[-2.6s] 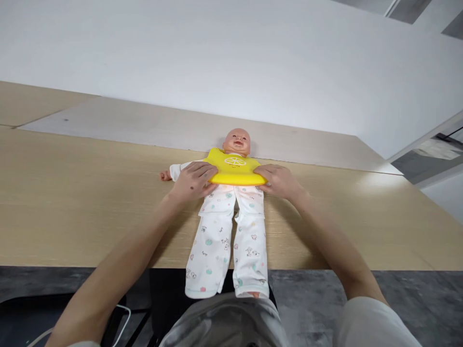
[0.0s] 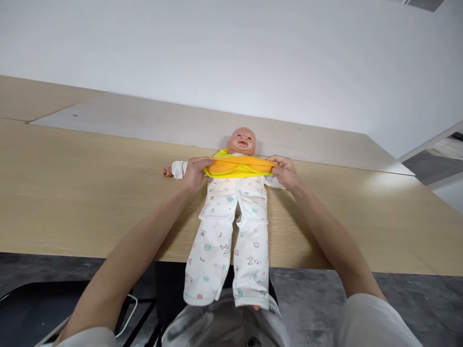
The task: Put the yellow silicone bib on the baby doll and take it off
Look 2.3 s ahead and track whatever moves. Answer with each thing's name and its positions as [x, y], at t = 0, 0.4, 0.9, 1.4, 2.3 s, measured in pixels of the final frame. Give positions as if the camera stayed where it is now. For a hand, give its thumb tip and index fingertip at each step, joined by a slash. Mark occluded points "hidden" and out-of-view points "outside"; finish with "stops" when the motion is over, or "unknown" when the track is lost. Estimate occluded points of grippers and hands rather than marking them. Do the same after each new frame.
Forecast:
right hand: [270, 171]/[264, 165] [271, 170]/[266, 163] [273, 172]/[267, 167] [273, 173]/[268, 167] [276, 174]/[277, 179]

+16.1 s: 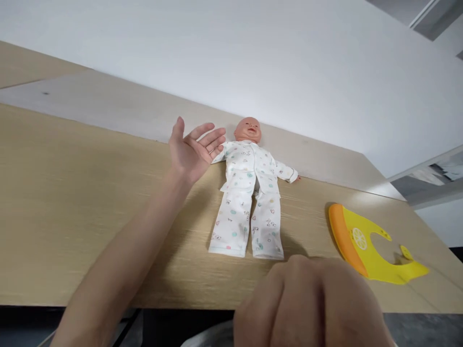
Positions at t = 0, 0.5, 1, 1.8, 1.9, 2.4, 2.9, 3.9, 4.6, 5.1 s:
left hand: [179, 115]/[209, 124] [144, 91]/[219, 98] [131, 82]/[206, 78] [78, 52]/[192, 31] [73, 45]/[196, 39] [115, 58]/[229, 76] [129, 69]/[254, 95] [157, 96]/[255, 112] unknown

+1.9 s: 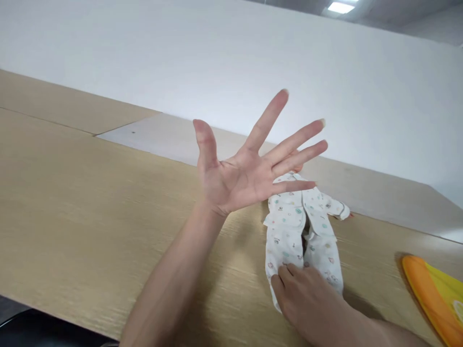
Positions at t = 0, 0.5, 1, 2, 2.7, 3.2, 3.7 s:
left hand: [198, 117]/[282, 100] [230, 125]/[306, 125] [249, 138]/[338, 144] [254, 151]/[332, 156] unknown
right hand: [285, 298]/[279, 296] [336, 246]/[349, 252] [334, 229]/[333, 216] [354, 226]/[349, 229] [281, 288]/[293, 229] [284, 283]/[264, 262] [283, 271]/[262, 258]

